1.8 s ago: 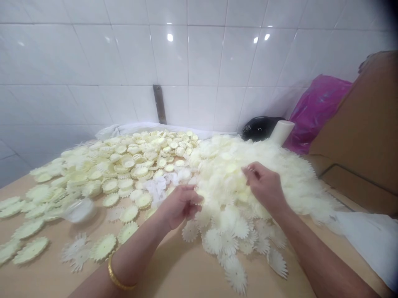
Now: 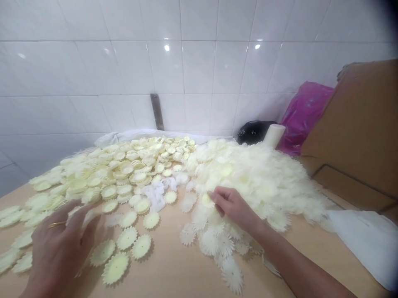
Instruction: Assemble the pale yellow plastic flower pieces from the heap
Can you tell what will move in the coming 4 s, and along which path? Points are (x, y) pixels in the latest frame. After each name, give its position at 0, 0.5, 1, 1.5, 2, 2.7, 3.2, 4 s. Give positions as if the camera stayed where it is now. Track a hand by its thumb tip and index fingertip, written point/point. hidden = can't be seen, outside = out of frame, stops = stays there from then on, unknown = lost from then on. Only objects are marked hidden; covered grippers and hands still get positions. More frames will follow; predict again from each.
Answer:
pale yellow stacked plastic flower: (208, 199) (195, 225) (184, 290) (184, 290) (194, 279) (185, 293) (191, 283) outside
small clear plastic bowl: (76, 215) (76, 217) (168, 241) (168, 248) (168, 242) stops
left hand: (99, 215)/(96, 212) (73, 217)/(72, 223) (171, 251)/(165, 261) (180, 269)/(183, 263) outside (197, 265)/(164, 272) outside (186, 211)/(181, 238)
right hand: (209, 193)/(222, 207) (198, 215)/(212, 229) (185, 253)/(195, 254) (196, 228)/(205, 238) (197, 226)/(205, 237) (198, 225)/(208, 237) stops

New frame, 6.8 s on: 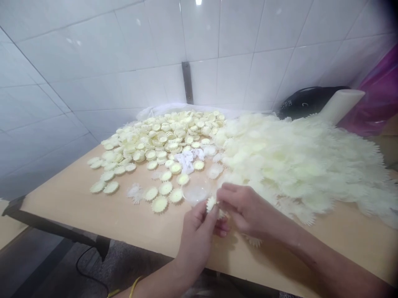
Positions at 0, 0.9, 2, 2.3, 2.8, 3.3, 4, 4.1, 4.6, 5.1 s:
pale yellow stacked plastic flower: (213, 205) (208, 217) (211, 242) (211, 242) (211, 239) (224, 184) (233, 162) (232, 162) (235, 167) (238, 168)
small clear plastic bowl: (195, 194) (195, 194) (195, 194) (192, 199) (147, 177) (143, 170) stops
left hand: (219, 206)/(222, 215) (220, 225)/(202, 217) (201, 231)/(210, 221) (191, 202)/(194, 208) (144, 174)/(141, 180) (211, 169)/(211, 169) (236, 162)/(234, 160) (235, 161)/(232, 161) (232, 164)/(236, 163) (245, 171)/(243, 165)
right hand: (224, 207)/(230, 215) (221, 216)/(216, 220) (222, 210)/(218, 217) (217, 224)/(222, 228) (210, 256)/(214, 234) (225, 182)/(219, 186) (234, 162)/(232, 163) (232, 163)/(232, 165) (236, 167)/(235, 171) (242, 158)/(246, 173)

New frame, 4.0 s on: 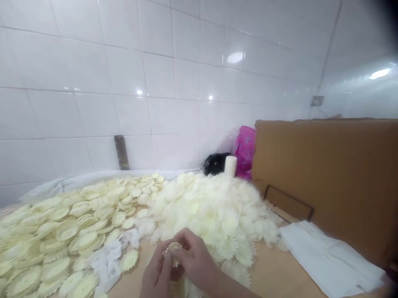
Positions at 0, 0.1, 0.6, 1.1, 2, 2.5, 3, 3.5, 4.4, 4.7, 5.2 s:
pale yellow stacked plastic flower: (173, 249) (173, 249) (177, 255) (180, 254) (170, 264) (171, 262) (171, 255) (180, 252) (171, 260) (170, 260) (175, 264)
left hand: (176, 249)/(177, 241) (175, 248)/(175, 243) (172, 253)/(179, 246) (186, 259)/(186, 246) (172, 249)/(176, 260) (170, 246)/(176, 253) (178, 259)/(174, 265) (184, 253)/(181, 256) (176, 253)/(172, 272) (171, 250)/(172, 269) (174, 248)/(176, 279)
right hand: (174, 249)/(174, 250) (172, 251)/(173, 252) (178, 254)/(177, 260) (182, 240)/(189, 258) (176, 253)/(179, 260) (180, 258)/(176, 258) (178, 251)/(180, 249) (184, 241)/(186, 251) (177, 251)/(183, 264) (177, 255)/(176, 262) (185, 262)/(183, 277)

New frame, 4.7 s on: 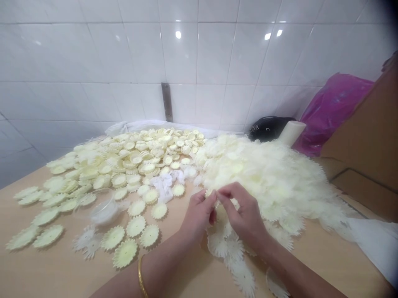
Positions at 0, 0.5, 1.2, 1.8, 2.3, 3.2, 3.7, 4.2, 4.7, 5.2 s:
pale yellow stacked plastic flower: (213, 197) (217, 202) (222, 196) (222, 202) (217, 196) (220, 201) (219, 209) (213, 202) (212, 200) (218, 200)
left hand: (214, 191)/(213, 205) (218, 190)/(217, 212) (220, 198)/(214, 203) (224, 203)/(220, 203) (222, 197)/(217, 209) (228, 202)/(224, 202) (226, 205)/(224, 210) (223, 196)/(220, 203) (209, 184)/(221, 197) (222, 195)/(227, 195)
right hand: (222, 196)/(220, 201) (226, 204)/(223, 213) (230, 189)/(235, 200) (229, 193)/(234, 201) (221, 203)/(227, 201) (229, 186)/(235, 197) (264, 165)/(261, 171) (242, 182)/(236, 180) (223, 199)/(218, 198) (224, 196)/(222, 204)

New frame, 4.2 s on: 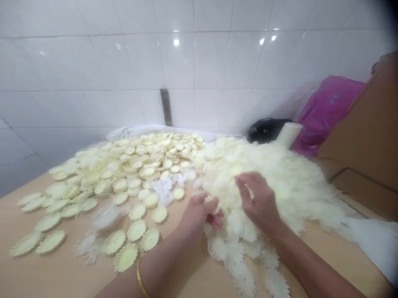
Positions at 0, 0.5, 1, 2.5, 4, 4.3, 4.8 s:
left hand: (222, 198)/(219, 205) (208, 187)/(221, 199) (221, 197)/(226, 197) (222, 206)/(213, 203) (224, 200)/(222, 208) (225, 199)/(222, 207) (224, 201)/(220, 206)
right hand: (241, 184)/(235, 182) (222, 201)/(217, 200) (223, 198)/(222, 206) (218, 208)/(224, 204) (221, 195)/(222, 208) (230, 187)/(231, 200) (252, 181)/(242, 171)

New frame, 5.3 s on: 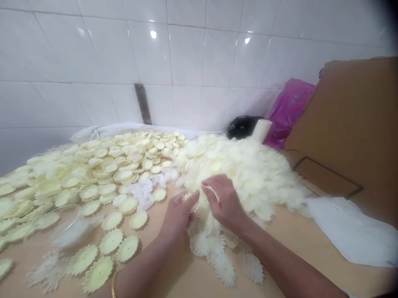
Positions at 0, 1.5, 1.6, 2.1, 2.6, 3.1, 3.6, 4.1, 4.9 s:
pale yellow stacked plastic flower: (190, 199) (204, 199) (206, 195) (198, 202) (196, 197) (194, 200) (200, 200) (202, 206) (197, 200)
left hand: (200, 192)/(196, 199) (205, 198)/(208, 204) (205, 197)/(207, 204) (203, 202)/(201, 202) (200, 197)/(196, 202) (203, 199)/(195, 202) (210, 204)/(201, 210) (207, 203)/(205, 204) (193, 189)/(200, 199)
right hand: (207, 189)/(201, 187) (205, 187)/(211, 195) (208, 182)/(215, 192) (204, 184)/(203, 196) (196, 201)/(194, 195) (198, 197)/(201, 205) (205, 189)/(212, 202) (221, 173)/(223, 169) (203, 196)/(201, 199)

